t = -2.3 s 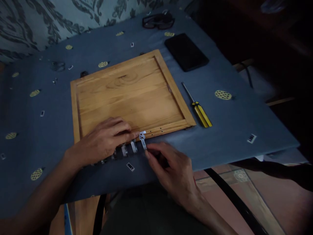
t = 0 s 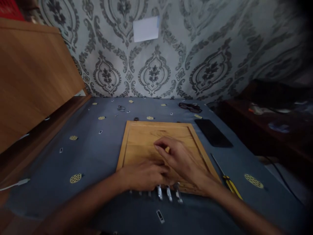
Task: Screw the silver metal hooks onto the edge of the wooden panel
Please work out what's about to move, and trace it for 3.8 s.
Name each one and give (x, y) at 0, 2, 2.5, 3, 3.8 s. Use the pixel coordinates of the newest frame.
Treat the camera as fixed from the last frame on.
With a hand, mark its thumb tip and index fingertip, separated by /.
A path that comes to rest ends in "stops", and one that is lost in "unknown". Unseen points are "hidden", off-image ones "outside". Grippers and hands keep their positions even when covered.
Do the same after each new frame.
right hand: (156, 146)/(154, 148) (128, 109)/(131, 106) (121, 116)/(123, 112) (120, 117)/(122, 114) (172, 147)/(174, 150)

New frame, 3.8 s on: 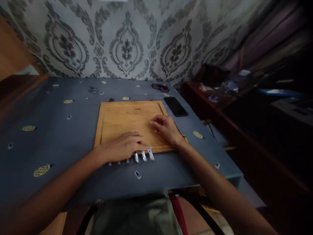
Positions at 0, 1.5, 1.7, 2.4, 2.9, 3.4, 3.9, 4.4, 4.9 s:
small metal screw: hidden (155, 142) (153, 145) (150, 149) (150, 150) (150, 148) (150, 149) stops
right hand: (147, 121)/(149, 124) (155, 142)/(155, 142) (152, 144)/(155, 145) (151, 149)/(152, 149) (152, 150)/(152, 150) (151, 149)/(151, 149) (151, 150)/(150, 151) stops

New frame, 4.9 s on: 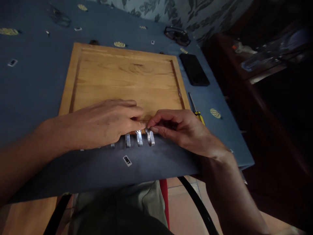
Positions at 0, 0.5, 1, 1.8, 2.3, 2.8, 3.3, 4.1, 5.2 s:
right hand: (148, 129)/(148, 131) (148, 129)/(150, 128) (151, 129)/(151, 121) (142, 127)/(151, 126) (149, 126)/(143, 127) (148, 129)/(144, 131) (147, 131)/(146, 132) (146, 130)/(148, 129) (148, 129)/(147, 129)

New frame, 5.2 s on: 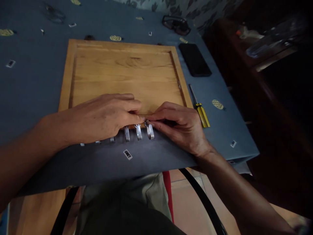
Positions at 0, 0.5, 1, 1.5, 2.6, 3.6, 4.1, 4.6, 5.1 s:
yellow and black screwdriver: (200, 106) (200, 106) (200, 106) (203, 109) (219, 89) (208, 93) (201, 82) (198, 81) (204, 85)
left hand: (133, 116)/(135, 131) (132, 116)/(138, 130) (133, 117)/(144, 126) (129, 115)/(142, 126) (132, 113)/(139, 128) stops
right hand: (147, 122)/(146, 122) (147, 124)/(146, 119) (203, 109)/(205, 101) (209, 118)/(207, 118) (252, 52)/(220, 78) (221, 80)/(208, 80) (191, 86)/(186, 80) (194, 85)/(188, 71) (196, 84)/(197, 67)

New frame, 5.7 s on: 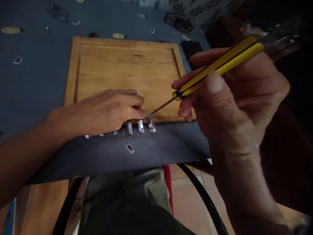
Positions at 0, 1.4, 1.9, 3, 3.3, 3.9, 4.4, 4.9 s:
yellow and black screwdriver: (201, 80) hidden hidden hidden hidden (241, 67) (211, 95) (200, 100)
left hand: (137, 111)/(144, 123) (135, 110)/(142, 124) (135, 111)/(143, 122) (139, 116)/(144, 122) (139, 115)/(145, 122) (133, 110)/(140, 123) (132, 111)/(142, 122) (135, 117)/(136, 122)
right hand: (198, 78)/(198, 63) (188, 67)/(194, 58) (193, 65)/(205, 66) unknown

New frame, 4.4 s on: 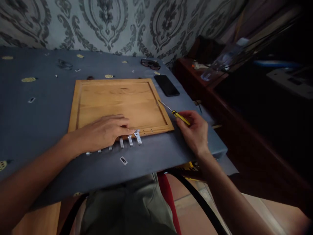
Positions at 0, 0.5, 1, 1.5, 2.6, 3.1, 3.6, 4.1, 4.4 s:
yellow and black screwdriver: (176, 114) (170, 118) (166, 118) stops
small metal screw: (56, 76) (56, 76) (56, 76) hidden hidden hidden hidden (132, 114) (134, 115)
left hand: (122, 131)/(131, 139) (126, 136)/(126, 139) (129, 135)/(125, 140) (128, 133)/(127, 137) unknown
right hand: (174, 120)/(177, 117) (170, 118)/(172, 122) (69, 81)/(75, 80) (59, 82)/(65, 78) unknown

